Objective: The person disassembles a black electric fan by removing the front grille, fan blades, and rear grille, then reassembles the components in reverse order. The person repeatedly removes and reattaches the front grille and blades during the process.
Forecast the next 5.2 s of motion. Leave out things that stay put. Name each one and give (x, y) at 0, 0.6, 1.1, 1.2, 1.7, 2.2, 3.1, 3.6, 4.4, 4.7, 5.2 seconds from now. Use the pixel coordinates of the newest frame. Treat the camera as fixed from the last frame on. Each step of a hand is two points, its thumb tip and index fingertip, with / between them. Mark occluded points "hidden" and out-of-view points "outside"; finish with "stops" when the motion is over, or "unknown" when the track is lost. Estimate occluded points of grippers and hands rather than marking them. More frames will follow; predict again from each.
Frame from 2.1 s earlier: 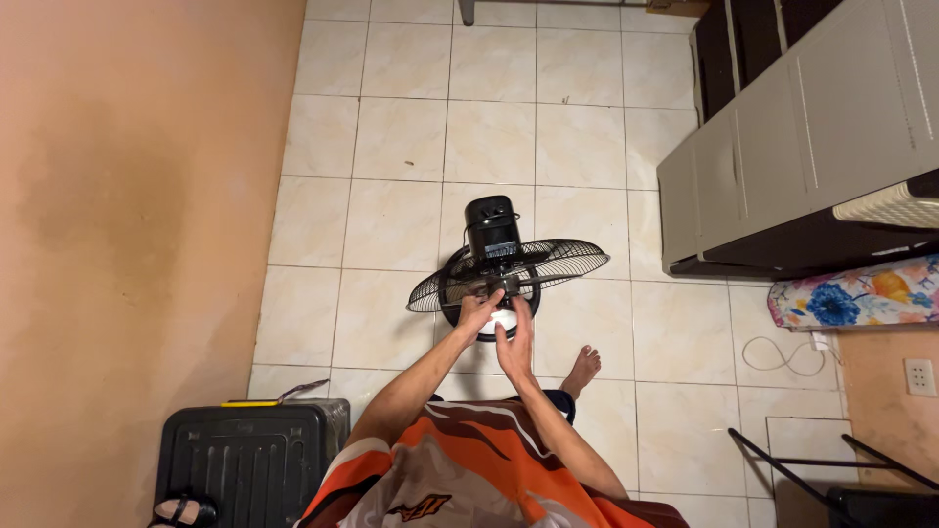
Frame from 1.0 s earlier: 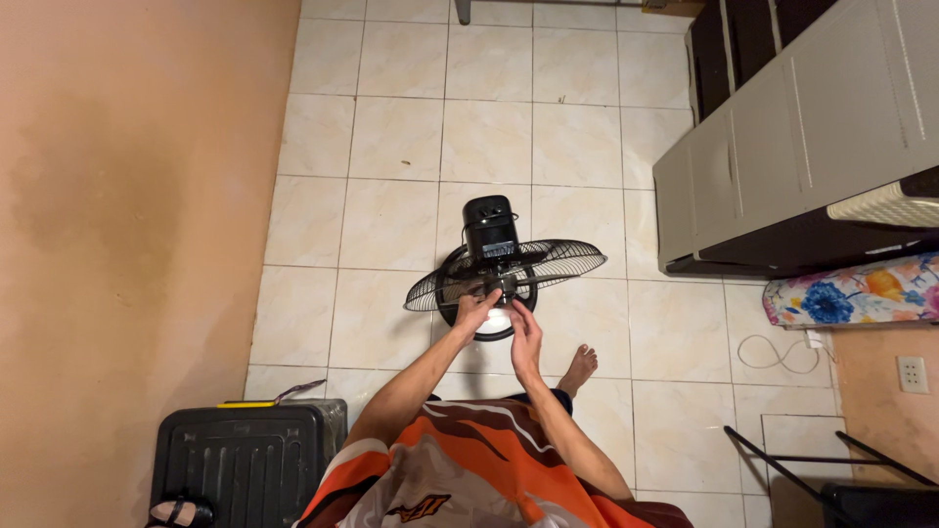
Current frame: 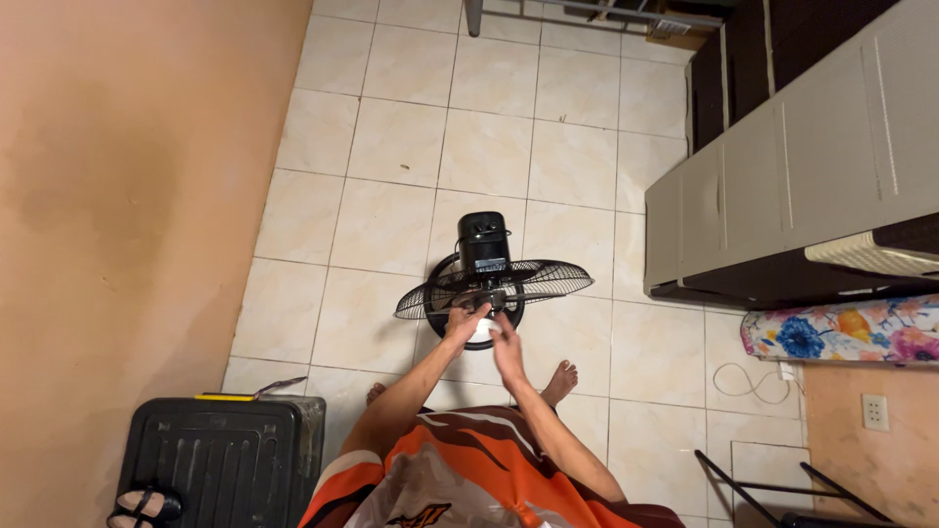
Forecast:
small black blade locking cap: (493, 312) (491, 309) (491, 308) (492, 310) (486, 311) (489, 310) (486, 314) (481, 309) (482, 315) (462, 313) (462, 313)
left hand: (492, 302)/(483, 289) (491, 298)/(482, 296) (491, 298)/(485, 296) (490, 299)/(483, 291) (488, 297)/(486, 298) (482, 291)/(477, 284) (492, 293)/(484, 303) (483, 291)/(477, 284) (484, 297)/(476, 290) (485, 313)/(476, 304) (704, 446)/(712, 436)
right hand: (490, 325)/(498, 306) (487, 337)/(494, 314) (486, 340)/(489, 318) (484, 340)/(487, 320) (493, 307)/(486, 307) (488, 299)/(476, 309) (469, 304)/(475, 312) (472, 302)/(470, 311) (466, 312)/(476, 315) (474, 314)/(474, 322) (722, 438)/(721, 435)

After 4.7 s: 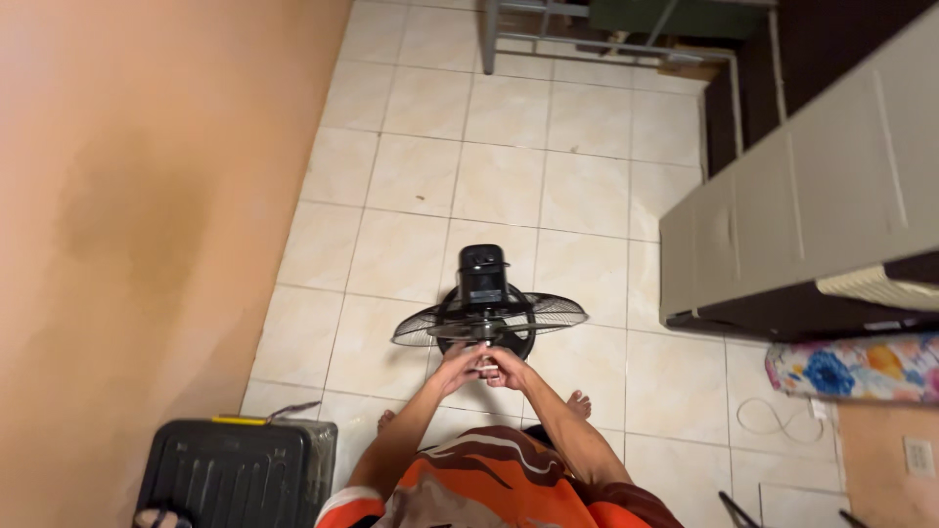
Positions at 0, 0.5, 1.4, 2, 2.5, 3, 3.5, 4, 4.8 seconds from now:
left hand: (485, 345)/(477, 336) (705, 479)/(715, 467) outside outside outside outside outside outside outside
right hand: (474, 345)/(476, 354) (728, 470)/(727, 466) outside outside outside outside outside outside outside

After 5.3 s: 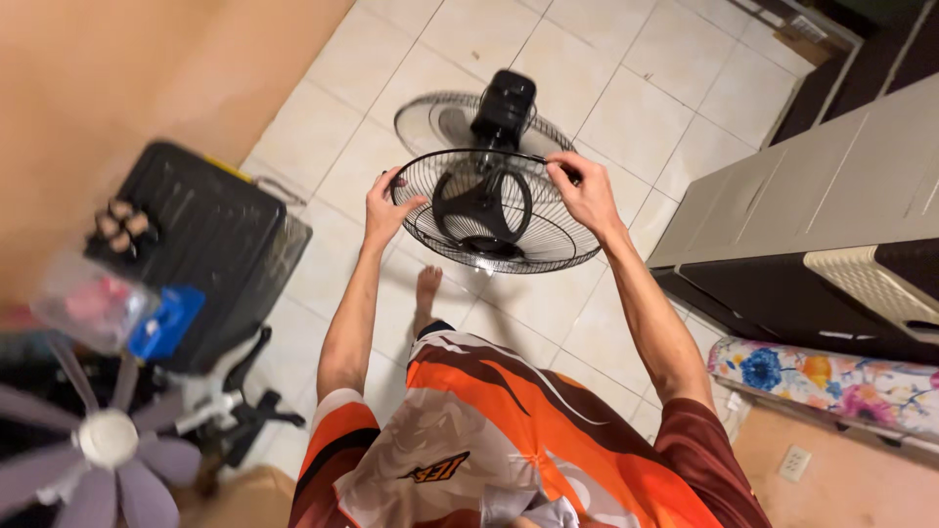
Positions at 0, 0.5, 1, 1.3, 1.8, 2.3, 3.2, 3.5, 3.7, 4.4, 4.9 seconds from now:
black wire front fan grille: (494, 214) (503, 164) (501, 164) (503, 162) (508, 161) (512, 165) (511, 162) (511, 164) (508, 164) (507, 176) (508, 182)
left hand: (426, 199)/(403, 169) (440, 150)/(418, 112) (441, 146)/(427, 109) (440, 147)/(427, 109) (441, 144)/(430, 105) (442, 144)/(429, 110) (441, 149)/(426, 114) (440, 151)/(425, 115) (441, 150)/(425, 114) (422, 127)/(423, 129) (414, 133)/(419, 134)
right hand: (548, 169)/(548, 159) (550, 115)/(552, 111) (546, 127)/(545, 123) (545, 134)/(546, 130) (541, 134)/(544, 128) (542, 133)/(545, 128) (537, 141)/(541, 134) (537, 139)/(540, 132) (536, 140)/(540, 135) (448, 138)/(455, 124) (435, 142)/(438, 142)

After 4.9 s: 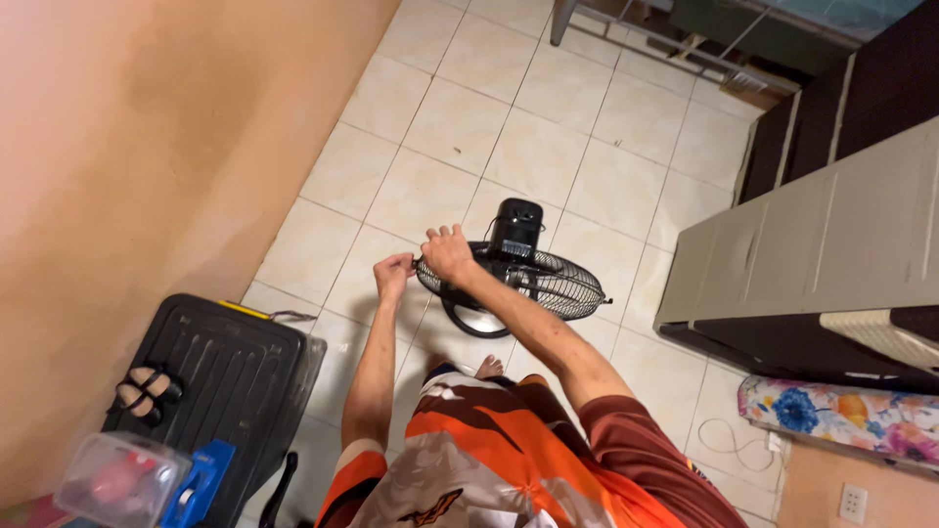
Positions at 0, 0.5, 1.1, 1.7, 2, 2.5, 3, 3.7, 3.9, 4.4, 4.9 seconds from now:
left hand: (409, 254)/(414, 253) (416, 240)/(422, 239) (427, 211)/(444, 230) (419, 212)/(446, 230) (425, 211)/(441, 234) (431, 210)/(440, 220) (581, 306)/(602, 281) (589, 298)/(586, 293) stops
right hand: (431, 260)/(434, 258) (433, 250)/(435, 244) (431, 252)/(428, 240) (431, 257)/(433, 252) (430, 249)/(431, 243) (441, 242)/(447, 234) (604, 294)/(621, 272) (604, 297)/(589, 294) stops

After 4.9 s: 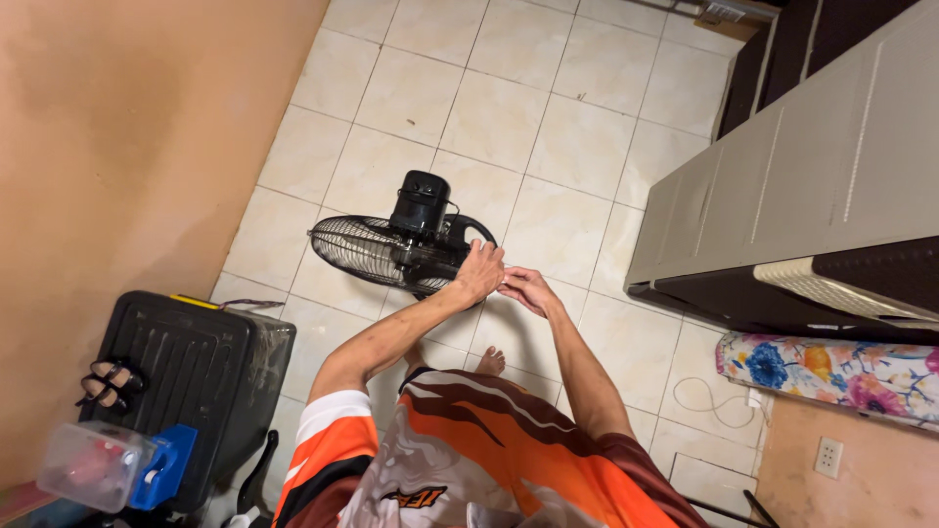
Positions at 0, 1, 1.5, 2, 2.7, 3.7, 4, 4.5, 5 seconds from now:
black wire front fan grille: (401, 267) (404, 264) (444, 262) (454, 264) (438, 268) (430, 272) (429, 275) (427, 270) (421, 282)
left hand: (495, 275)/(490, 267) (458, 346)/(458, 345) (378, 266)/(388, 265) (394, 262)/(407, 258) (384, 260)/(399, 247) (356, 248)/(384, 244) (363, 245)/(378, 242) (352, 243)/(368, 241) (332, 220)/(361, 234)
right hand: (501, 274)/(494, 271) (512, 282)/(504, 279) (447, 277)/(433, 262) (451, 272)/(440, 254) (475, 277)/(457, 265) (499, 267)/(485, 264) (507, 266)/(482, 268) (505, 260)/(481, 258) (528, 241)/(503, 240)

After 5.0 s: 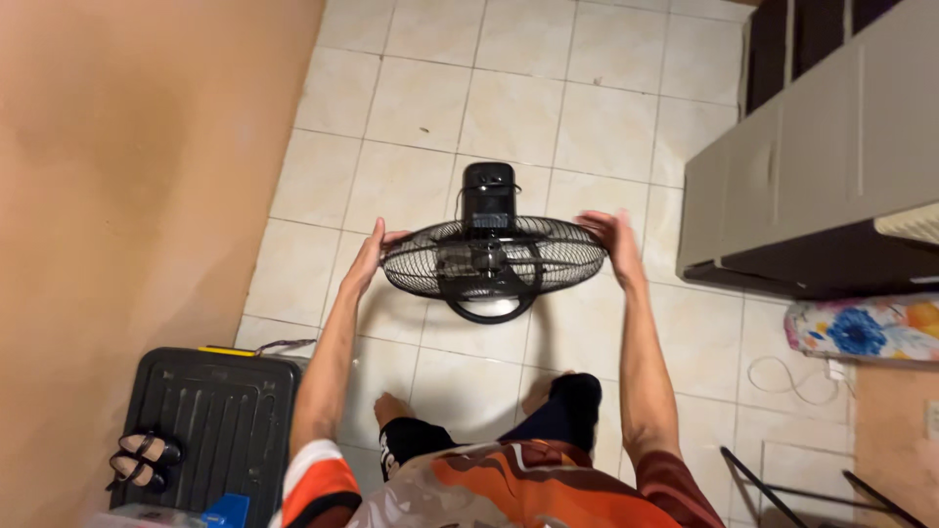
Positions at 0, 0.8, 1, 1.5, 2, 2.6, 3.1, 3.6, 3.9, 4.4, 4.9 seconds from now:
left hand: (379, 219)/(409, 233) (308, 324)/(336, 321) (357, 453)/(367, 480) (378, 491)/(381, 486) (386, 435)/(395, 415) (346, 371)/(358, 355) (347, 288)/(339, 261) (360, 273)/(362, 268) (361, 279)/(360, 276) (362, 282)/(356, 281) (368, 281)/(349, 280)
right hand: (624, 210)/(585, 215) (621, 288)/(605, 300) (622, 387)/(613, 386) outside/(531, 525) outside (439, 379)/(433, 371) (355, 309)/(345, 289) (369, 277)/(378, 267) stops

